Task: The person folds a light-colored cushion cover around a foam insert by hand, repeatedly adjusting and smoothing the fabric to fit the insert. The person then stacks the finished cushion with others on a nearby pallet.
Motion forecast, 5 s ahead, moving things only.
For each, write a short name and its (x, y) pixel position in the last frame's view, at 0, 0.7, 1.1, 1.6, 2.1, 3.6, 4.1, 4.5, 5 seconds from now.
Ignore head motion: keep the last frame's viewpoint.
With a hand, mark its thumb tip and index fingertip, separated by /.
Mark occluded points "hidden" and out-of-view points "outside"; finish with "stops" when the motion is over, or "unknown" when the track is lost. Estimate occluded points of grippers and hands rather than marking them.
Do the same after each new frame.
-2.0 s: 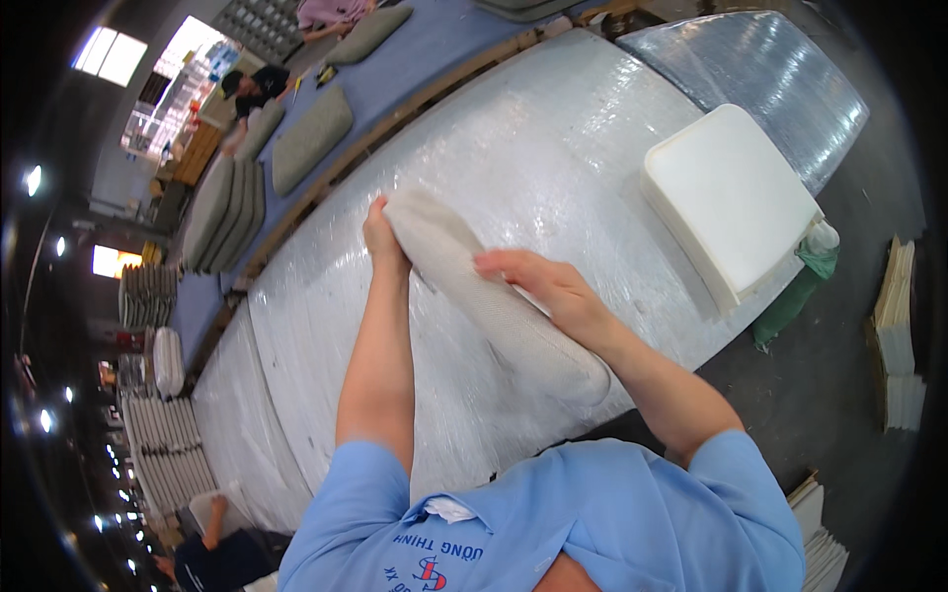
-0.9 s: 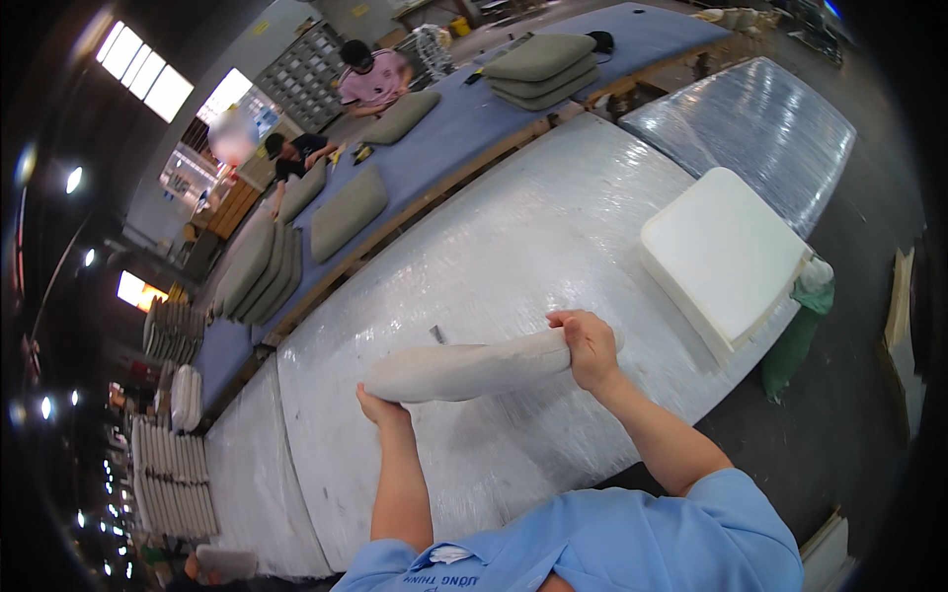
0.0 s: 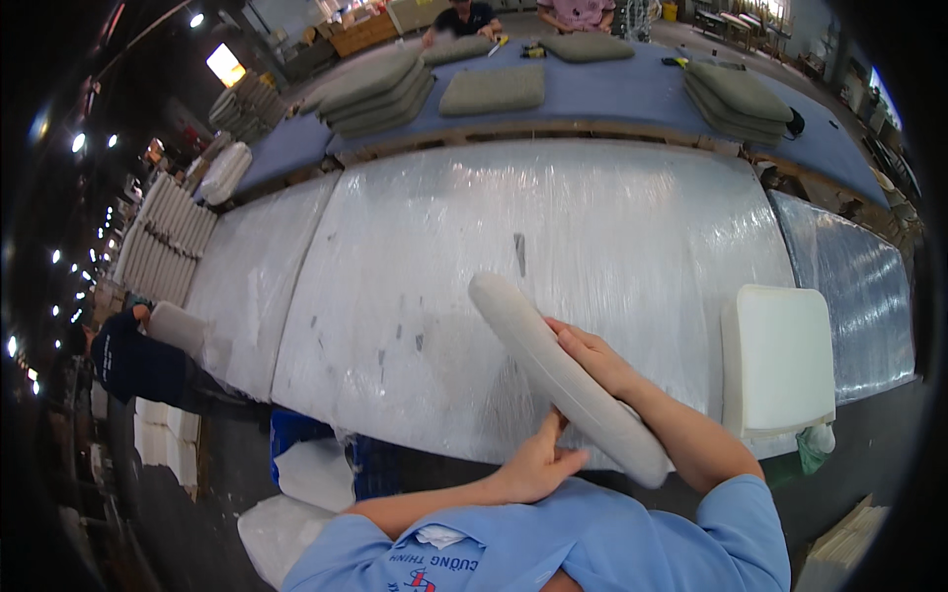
beige fabric-covered cushion: (566, 382) (563, 444) (575, 457) (569, 451) (574, 444) (572, 447) (559, 448) (568, 445) (567, 448)
left hand: (576, 441)/(572, 403) (554, 403)/(553, 384) (587, 373)/(587, 362) (590, 361)/(586, 361) (590, 358)/(588, 358) (564, 346)/(552, 354) (547, 360)/(531, 365) (547, 348)/(533, 359) (547, 343)/(534, 354)
right hand: (558, 339)/(545, 328) (624, 375)/(625, 368) (613, 378)/(617, 374) (613, 362)/(617, 370) (612, 359)/(616, 368) (629, 363)/(636, 366) (636, 357)/(639, 364) stops

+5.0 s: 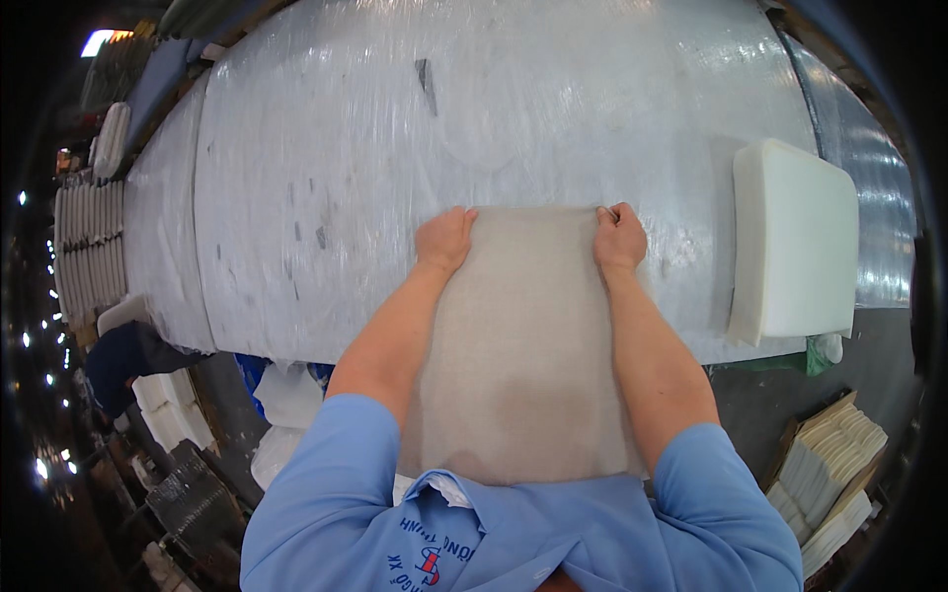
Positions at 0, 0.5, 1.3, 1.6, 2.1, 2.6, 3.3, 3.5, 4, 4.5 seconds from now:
beige fabric-covered cushion: (526, 348) (528, 343) (528, 342) (534, 339) (533, 340) (534, 343) (527, 348) (532, 344) (525, 345) (480, 306)
left hand: (474, 209)/(461, 224) (472, 209)/(459, 226) (475, 209)/(465, 225) (477, 207)/(469, 222) (478, 208)/(469, 225) (478, 205)/(470, 221) (476, 207)/(469, 223) (480, 208)/(473, 224) (381, 313)/(402, 313) (328, 380)/(337, 292)
right hand: (602, 208)/(609, 215) (599, 205)/(606, 214) (605, 207)/(611, 216) (607, 205)/(612, 214) (606, 206)/(613, 216) (607, 205)/(615, 214) (604, 205)/(611, 215) (606, 205)/(613, 216) (663, 299)/(672, 280) (620, 313)/(620, 279)

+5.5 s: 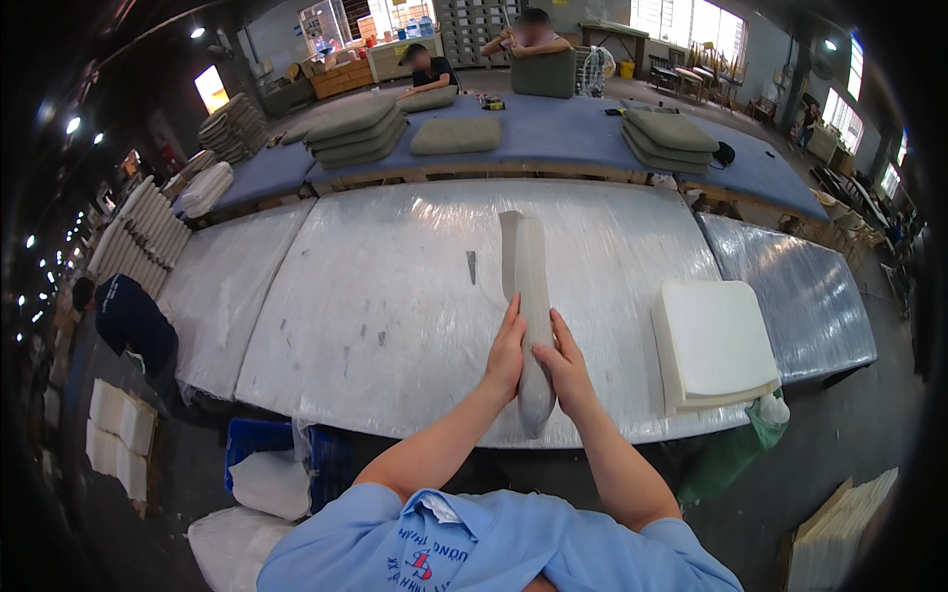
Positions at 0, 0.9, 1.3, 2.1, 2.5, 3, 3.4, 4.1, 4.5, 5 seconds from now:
beige fabric-covered cushion: (533, 323) (540, 320) (545, 322) (549, 312) (552, 309) (552, 303) (555, 304) (550, 295) (552, 299) (555, 308)
left hand: (519, 315)/(520, 294) (526, 244)/(520, 233) (533, 232)/(531, 222) (539, 215)/(551, 229) (535, 213)/(548, 227) (535, 202)/(536, 213) (551, 191)/(545, 212) (537, 188)/(548, 214) (539, 198)/(559, 222) (572, 211)/(569, 232)
right hand: (537, 345)/(550, 312) (539, 256)/(554, 244) (540, 208)/(538, 219) (536, 192)/(547, 208) (531, 194)/(542, 208) (555, 204)/(546, 218) (563, 209)/(557, 225) (564, 196)/(559, 210) (563, 180)/(563, 200) (540, 194)/(551, 208)

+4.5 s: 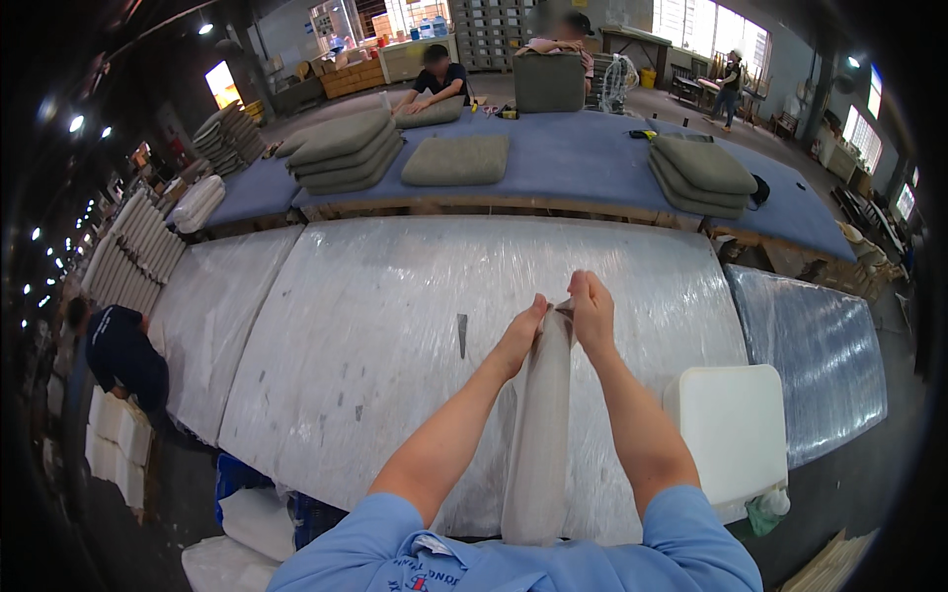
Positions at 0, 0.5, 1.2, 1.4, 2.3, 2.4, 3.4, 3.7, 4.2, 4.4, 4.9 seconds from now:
beige fabric-covered cushion: (541, 426) (544, 429) (489, 422) (496, 428) (503, 484) (502, 486) (531, 532) (523, 539) (525, 545) (518, 546) (517, 539)
left hand: (538, 292)/(563, 318) (581, 313)/(574, 329) (411, 321)/(431, 323) (388, 348)/(410, 345) (376, 480)/(412, 472) (373, 483)/(414, 477) (470, 497)/(470, 477) (482, 472)/(474, 458) (502, 468)/(499, 467) (497, 462)/(493, 465) (496, 456)/(490, 459)
right hand: (573, 267)/(571, 290) (542, 273)/(556, 289) (593, 445)/(591, 452) (615, 425)/(595, 428) (614, 428)/(611, 430) (633, 422)/(615, 430) (569, 486)/(572, 457) (541, 456)/(539, 443) (533, 461)/(535, 458) (523, 457)/(528, 462) (522, 443)/(529, 451)

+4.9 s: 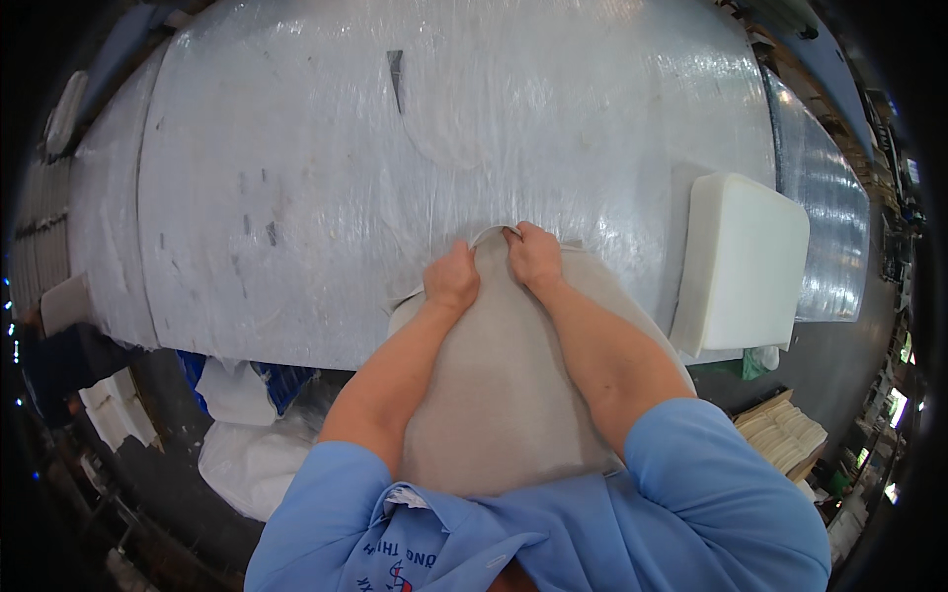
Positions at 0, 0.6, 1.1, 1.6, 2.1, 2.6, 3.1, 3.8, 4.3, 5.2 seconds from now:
beige fabric-covered cushion: (511, 370) (517, 359) (498, 362) (500, 360) (503, 364) (548, 396) (526, 356) (506, 344) (515, 330) (653, 423)
left hand: (472, 251)/(464, 254) (471, 244)/(462, 248) (439, 271)/(429, 274) (432, 260)/(426, 264) (434, 259)/(426, 263) (342, 420)/(378, 416) (290, 380)/(344, 355) (286, 355)/(337, 321) (229, 248)/(322, 232) (569, 447)/(596, 326)
right hand: (507, 230)/(516, 238) (521, 251)/(537, 254) (532, 234)/(547, 240) (528, 227)/(545, 235) (528, 230)/(544, 237) (710, 346)/(676, 359) (713, 272)/(648, 284) (722, 261)/(665, 254) (692, 341)/(658, 315) (645, 553)/(665, 416)

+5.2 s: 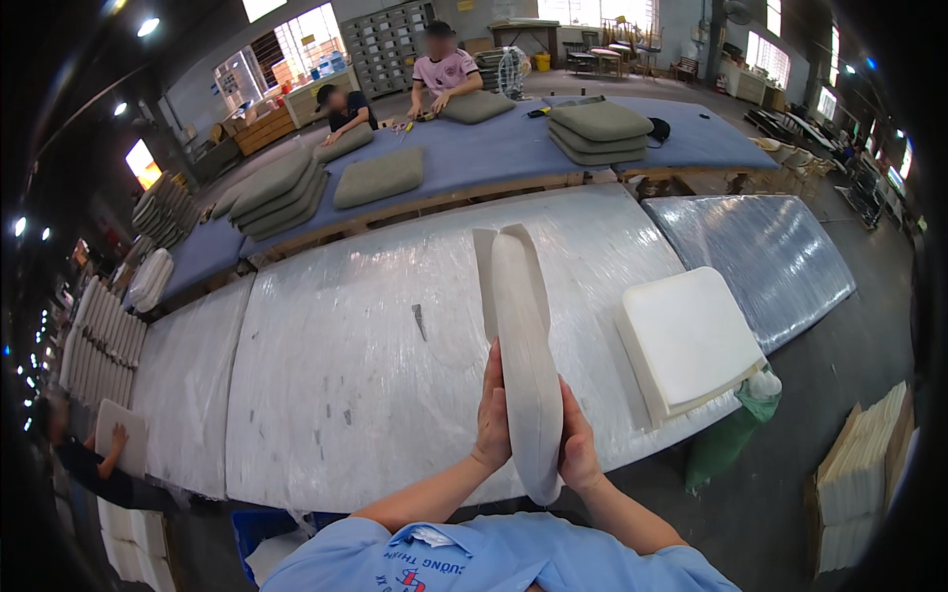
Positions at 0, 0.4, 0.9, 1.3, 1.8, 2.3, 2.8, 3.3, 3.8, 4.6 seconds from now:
beige fabric-covered cushion: (526, 363) (512, 381) (510, 377) (510, 377) (512, 375) (518, 385) (509, 376) (531, 388) (558, 413) (512, 490)
left hand: (497, 388)/(496, 350) (506, 454)/(497, 406) (507, 405)/(496, 355) (509, 318)/(501, 289) (514, 257)/(526, 265) (508, 257)/(533, 276) (500, 257)/(524, 274) (518, 240)/(530, 272) (495, 378)/(485, 383) (450, 476)/(449, 463)
right hand: (585, 440)/(553, 377) (519, 447)/(537, 405) (512, 364)/(541, 331) (514, 299)/(541, 274) (529, 249)/(528, 260) (514, 251)/(523, 257) (526, 251)/(521, 266) (545, 274)/(540, 281) (654, 343)/(651, 337) (575, 446)/(582, 432)

